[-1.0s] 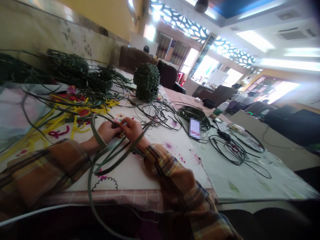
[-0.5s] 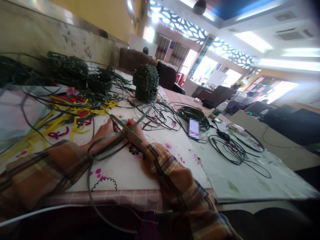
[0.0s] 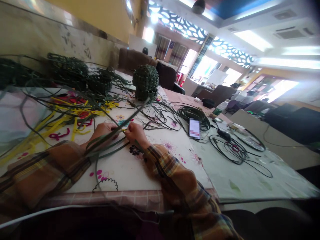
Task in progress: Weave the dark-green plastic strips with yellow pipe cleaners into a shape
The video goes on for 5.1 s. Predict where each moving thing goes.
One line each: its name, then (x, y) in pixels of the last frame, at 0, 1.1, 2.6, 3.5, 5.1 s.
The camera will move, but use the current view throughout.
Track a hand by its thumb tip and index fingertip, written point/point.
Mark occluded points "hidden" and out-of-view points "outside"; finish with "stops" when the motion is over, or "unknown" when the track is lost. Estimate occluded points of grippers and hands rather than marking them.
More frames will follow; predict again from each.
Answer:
dark-green plastic strips tied with yellow pipe cleaners: (119, 133) (125, 135) stops
left hand: (121, 133)/(120, 135) (126, 129)/(124, 129) (124, 129)/(123, 130) (125, 128)/(125, 128) (128, 132)/(127, 133)
right hand: (127, 130)/(128, 133) (124, 129)/(123, 134) (119, 128)/(126, 136) (125, 124)/(129, 132) (127, 131)/(130, 136)

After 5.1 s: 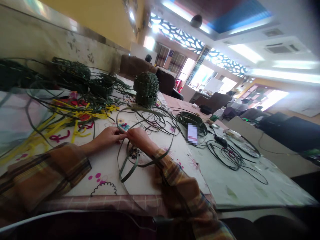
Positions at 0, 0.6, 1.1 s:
dark-green plastic strips tied with yellow pipe cleaners: (127, 139) (120, 129) (122, 132)
left hand: (129, 136)/(127, 136) (117, 123)/(115, 127) (121, 125)/(119, 130)
right hand: (127, 134)/(130, 140) (129, 126)/(134, 133) (126, 129)/(129, 135)

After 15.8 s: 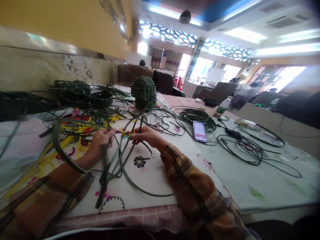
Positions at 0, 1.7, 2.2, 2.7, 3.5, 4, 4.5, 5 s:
dark-green plastic strips tied with yellow pipe cleaners: (123, 137) (127, 139) (129, 139) (126, 140) (125, 142) (124, 143) (130, 157) (130, 158)
left hand: (119, 129)/(113, 136) (127, 133)/(124, 140) (125, 137)/(126, 136) (124, 136)/(123, 137) (123, 134)/(121, 136) (122, 134)/(122, 136) unknown
right hand: (130, 136)/(130, 137) (131, 135)/(136, 140) (135, 132)/(139, 136) (134, 135)/(137, 138) (131, 137)/(136, 140) (143, 125)/(139, 131) (129, 135)/(128, 140) (136, 127)/(136, 134)

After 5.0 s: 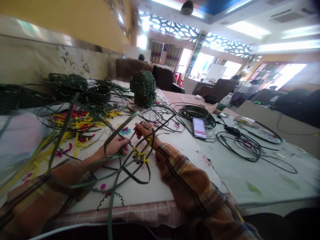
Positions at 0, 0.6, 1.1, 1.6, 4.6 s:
right hand: (135, 123)/(135, 131) (138, 120)/(136, 131) (142, 117)/(141, 128) (138, 121)/(139, 129) (123, 128)/(128, 134)

